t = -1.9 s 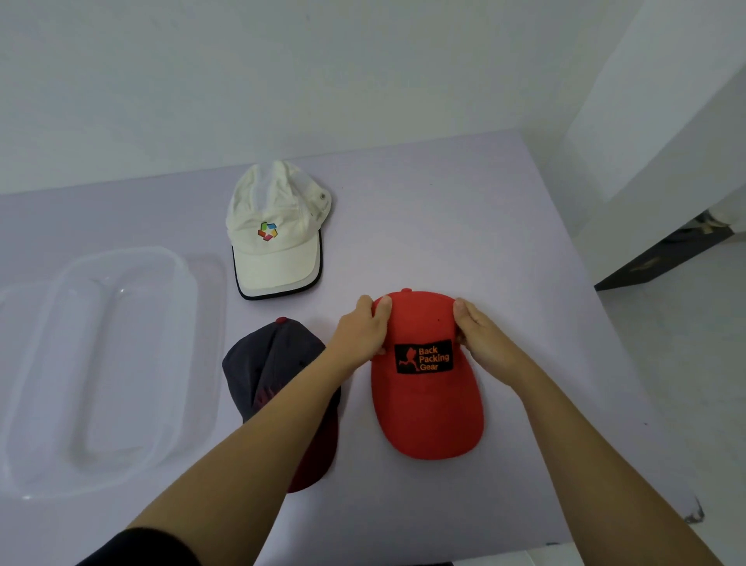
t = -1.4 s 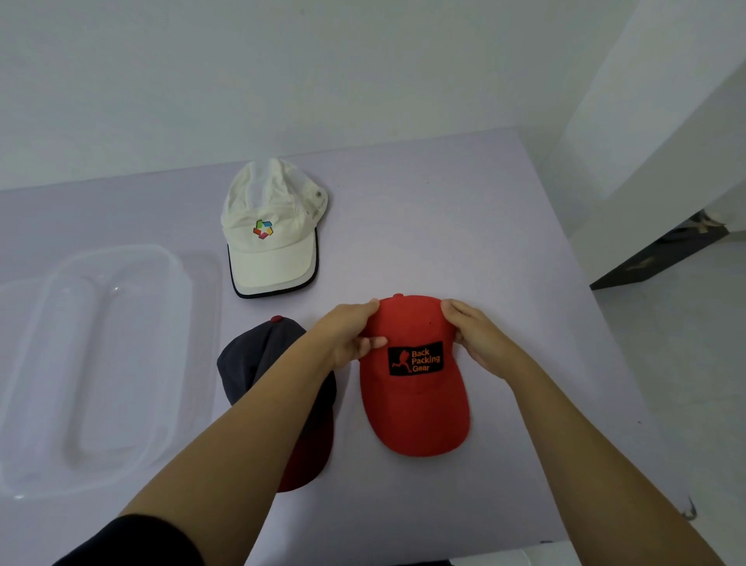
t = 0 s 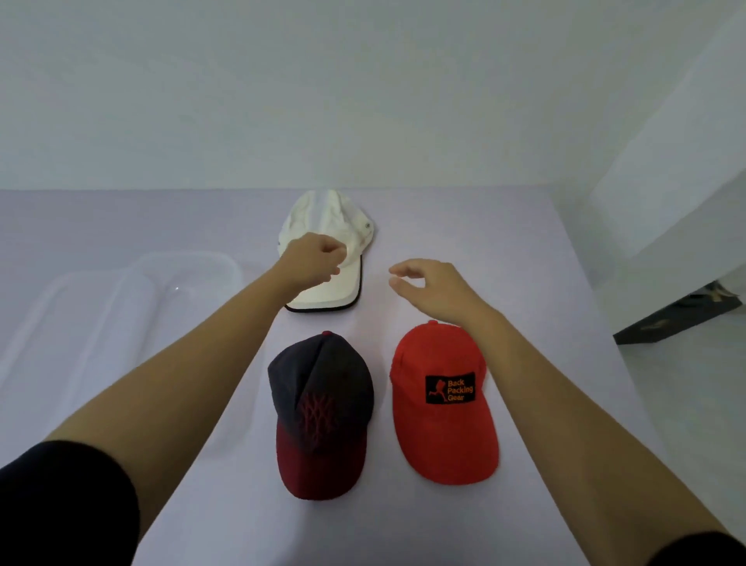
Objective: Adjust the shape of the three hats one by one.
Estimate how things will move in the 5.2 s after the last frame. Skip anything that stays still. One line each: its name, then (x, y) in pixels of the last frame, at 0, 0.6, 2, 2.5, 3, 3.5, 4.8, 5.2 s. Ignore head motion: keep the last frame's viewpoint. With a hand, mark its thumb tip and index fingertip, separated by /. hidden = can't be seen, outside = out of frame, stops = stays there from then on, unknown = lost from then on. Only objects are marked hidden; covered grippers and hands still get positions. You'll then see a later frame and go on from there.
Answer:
white cap with colorful logo: (326, 247) (319, 250) (290, 224) (269, 219) (248, 229) (251, 248) (218, 249) (211, 259)
left hand: (342, 249)/(347, 256) (303, 308)/(303, 265) (279, 262)/(252, 204) (230, 277)/(188, 203) (201, 275)/(168, 212) (212, 291)/(209, 236) (181, 326)/(146, 248) (96, 225)/(91, 143)
right hand: (391, 281)/(389, 270) (337, 308)/(346, 263) (294, 279)/(313, 206) (273, 281)/(308, 193) (257, 291)/(287, 219) (252, 313)/(269, 253) (243, 320)/(209, 239) (226, 339)/(183, 278)

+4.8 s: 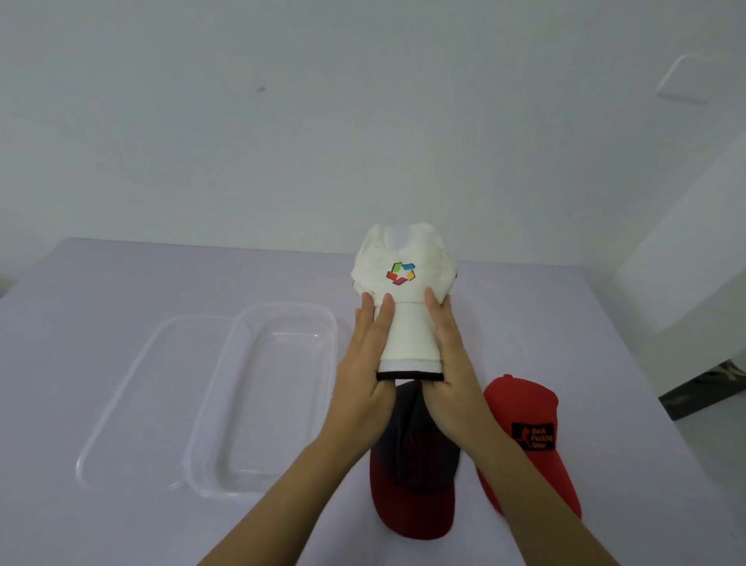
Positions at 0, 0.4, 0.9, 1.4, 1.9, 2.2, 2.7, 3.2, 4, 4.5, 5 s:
white cap with colorful logo: (406, 300) (404, 306) (368, 325) (420, 346) (422, 341) (416, 343) (395, 371) (394, 368) (404, 375) (399, 385) (400, 387)
left hand: (392, 353)/(394, 295) (350, 278)/(336, 223) (349, 251)/(360, 271) (398, 269)/(408, 283) (382, 309)/(407, 308) (384, 313)/(396, 313) (385, 300)/(373, 307) (406, 294)/(408, 295) (434, 302)/(420, 310) (451, 331)/(412, 332) (451, 325)/(408, 329)
right hand: (416, 354)/(418, 292) (416, 367)/(412, 317) (412, 405)/(415, 333) (463, 325)/(414, 305) (462, 319)/(426, 310) (441, 362)/(411, 335) (424, 384)/(393, 359) (422, 384)/(392, 356) (433, 381)/(405, 353) (419, 392)/(401, 357) (415, 395)/(410, 359)

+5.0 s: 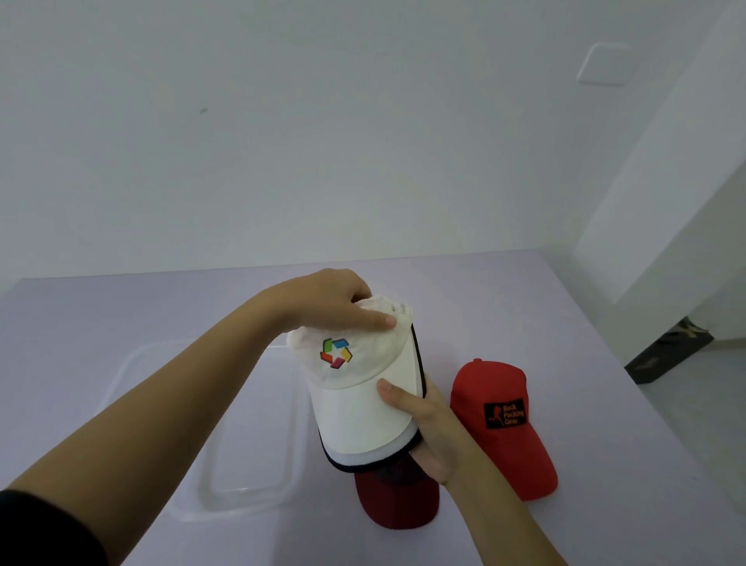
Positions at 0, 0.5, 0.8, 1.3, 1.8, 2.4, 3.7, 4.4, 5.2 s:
white cap with colorful logo: (359, 383) (362, 388) (366, 382) (376, 366) (372, 364) (376, 350) (373, 333) stops
left hand: (399, 317)/(362, 326) (385, 327)/(383, 338) (393, 318)/(381, 328) (409, 282)/(383, 305) (379, 218)/(381, 251) (283, 244)/(302, 260) (363, 336)/(344, 343) (350, 306)/(348, 290) (355, 303)/(347, 314)
right hand: (373, 388)/(369, 355) (370, 403)/(362, 364) (387, 382)/(369, 358) (382, 373)/(380, 351) (396, 364)/(373, 349) (405, 348)/(381, 338) (391, 334)/(397, 351) (393, 313)/(397, 300) (389, 307)/(392, 312)

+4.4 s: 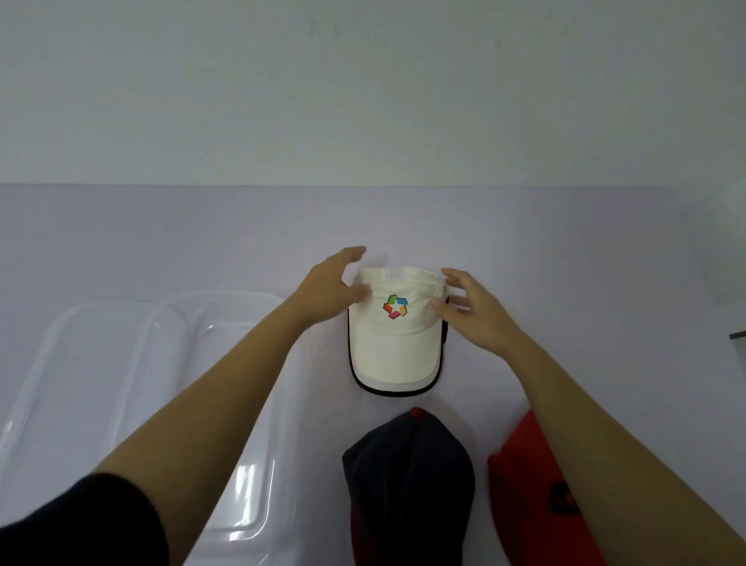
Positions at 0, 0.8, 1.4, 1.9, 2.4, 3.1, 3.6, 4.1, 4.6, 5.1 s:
red cap with black patch: (548, 496) (548, 496) (548, 496) (548, 496) (548, 496) (548, 496) (548, 496) (548, 496) (563, 500) (559, 493)
left hand: (365, 284)/(364, 252) (372, 280)/(359, 294) (387, 279)/(375, 297) (353, 305)/(345, 303) (404, 328)/(389, 306) (362, 289)/(358, 265) (364, 282)/(366, 289) (384, 286)/(383, 277) (526, 449)/(518, 454) (523, 437)/(512, 439)
right hand: (430, 300)/(439, 272) (424, 287)/(429, 294) (408, 286)/(420, 303) (445, 290)/(445, 284) (397, 343)/(396, 310) (429, 297)/(424, 274) (425, 285)/(426, 295) (509, 288)/(497, 273) (646, 435)/(627, 416) (624, 443)/(631, 464)

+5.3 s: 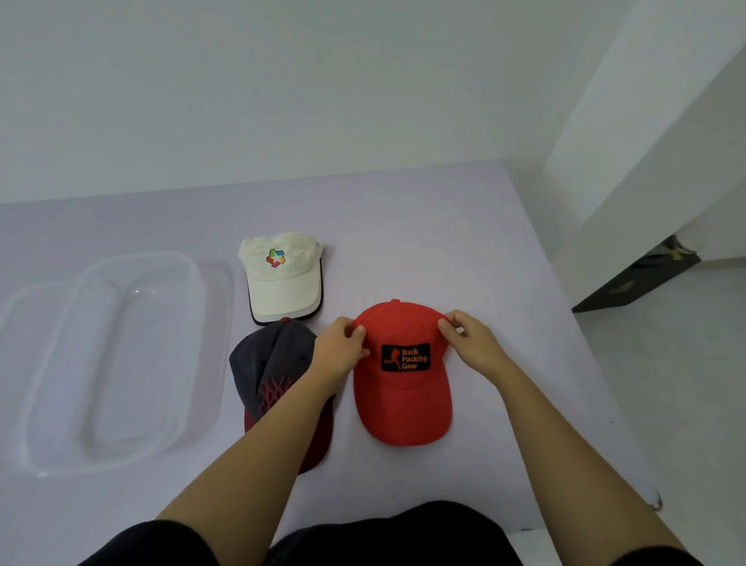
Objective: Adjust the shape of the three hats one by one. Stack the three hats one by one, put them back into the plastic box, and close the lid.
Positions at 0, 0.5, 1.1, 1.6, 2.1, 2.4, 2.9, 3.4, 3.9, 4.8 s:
dark cap with maroon brim: (280, 392) (280, 392) (284, 398) (279, 407) (267, 385) (241, 392) (85, 373) (100, 378) (131, 385) (116, 372)
left hand: (359, 337)/(360, 334) (348, 349)/(344, 335) (268, 379)/(249, 352) (253, 392)/(265, 367) (234, 347)/(252, 336) (184, 307)/(230, 331) (46, 346)/(84, 308) (85, 359)/(107, 342) (109, 357)/(94, 322) (393, 352)/(392, 331)
right hand: (440, 327)/(437, 330) (441, 345)/(445, 327) (280, 402)/(305, 331) (281, 397)/(292, 352) (271, 371)/(271, 347) (237, 384)/(228, 351) (84, 318)/(93, 306) (150, 404)/(184, 373) (146, 400)/(184, 377) (404, 351)/(418, 319)

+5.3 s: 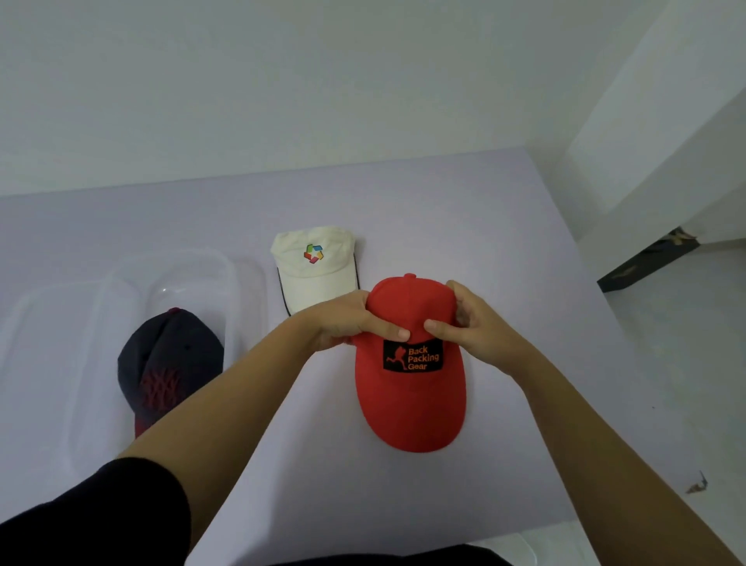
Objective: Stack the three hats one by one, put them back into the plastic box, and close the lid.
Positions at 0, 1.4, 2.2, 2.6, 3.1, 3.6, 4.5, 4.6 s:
red cap with black patch: (410, 362) outside (114, 310) (112, 306) (60, 302) stops
white cap with colorful logo: (316, 268) (316, 268) (316, 268) (316, 268) (316, 268) (308, 285) (98, 266) (73, 275)
dark cap with maroon brim: (167, 376) (150, 392) (130, 392) (163, 384) (163, 394) stops
left hand: (405, 340)/(413, 320) outside (137, 344)/(153, 348) (146, 326)/(156, 285) (145, 352)/(149, 303) (139, 347)/(154, 305) (71, 257)/(116, 195) (52, 260)/(100, 202)
right hand: (424, 324)/(424, 305) (154, 384)/(175, 350) (135, 384)/(148, 367) (163, 370)/(195, 308) (182, 314)/(206, 265) (310, 282)/(337, 254) (98, 261)/(59, 224) (74, 264)/(48, 228)

